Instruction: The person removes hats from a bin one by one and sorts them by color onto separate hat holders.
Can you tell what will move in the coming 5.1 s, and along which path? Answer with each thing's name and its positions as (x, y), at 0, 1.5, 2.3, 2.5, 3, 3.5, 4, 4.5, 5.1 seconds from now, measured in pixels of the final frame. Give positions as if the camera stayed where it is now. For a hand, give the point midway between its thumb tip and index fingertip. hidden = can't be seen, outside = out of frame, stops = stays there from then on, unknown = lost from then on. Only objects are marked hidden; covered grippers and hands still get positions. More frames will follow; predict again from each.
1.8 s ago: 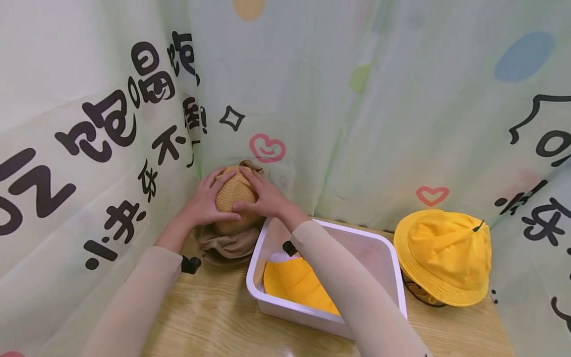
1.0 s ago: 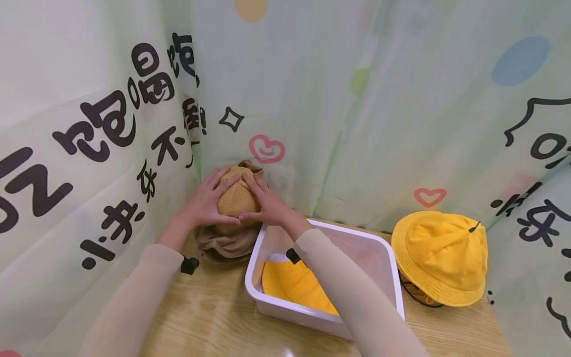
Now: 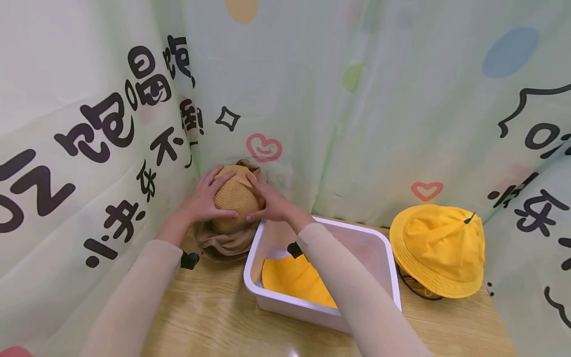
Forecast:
yellow bucket hat with green stem: (297, 281) (297, 281) (297, 281) (297, 281) (297, 281) (297, 281) (311, 286) (312, 285) (320, 280)
left hand: (245, 192) (283, 260) (287, 274) stops
right hand: (255, 194) (318, 224) (332, 244) (333, 248) (334, 256) (336, 268) (332, 265) (333, 265) (337, 252)

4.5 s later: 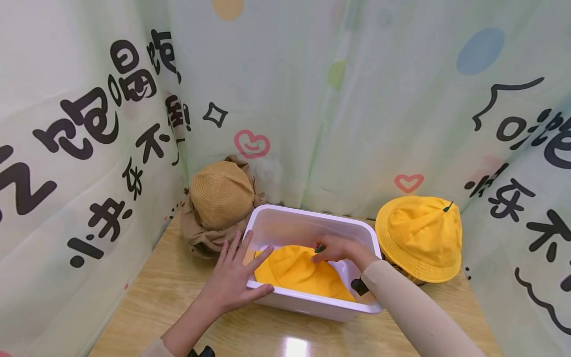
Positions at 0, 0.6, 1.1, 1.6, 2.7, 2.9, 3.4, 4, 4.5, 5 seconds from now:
yellow bucket hat with green stem: (302, 273) (308, 265) (313, 259) (318, 249) (358, 215) (371, 214) (410, 211) (451, 203) (489, 200) (510, 201)
right hand: (322, 257) (325, 244) (331, 236) (339, 226) (384, 198) (396, 193) (432, 185) (486, 177) (535, 170) (553, 168)

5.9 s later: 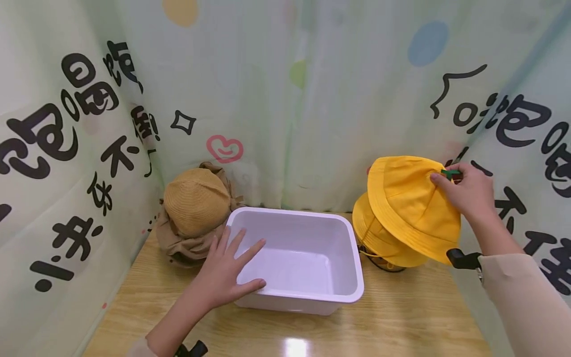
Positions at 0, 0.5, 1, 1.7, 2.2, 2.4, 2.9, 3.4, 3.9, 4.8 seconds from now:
yellow bucket hat with green stem: (414, 205) (411, 208) (410, 213) (411, 212) (414, 207) (418, 202) (405, 215) (400, 217) stops
left hand: (276, 258) (384, 205) (413, 201) (408, 199) (410, 194) (401, 188) (405, 195) (415, 211) (411, 217) (411, 212)
right hand: (446, 174) (441, 176) (445, 188) (433, 193) (436, 190) (456, 186) (443, 189) (421, 195) (422, 204) (416, 201)

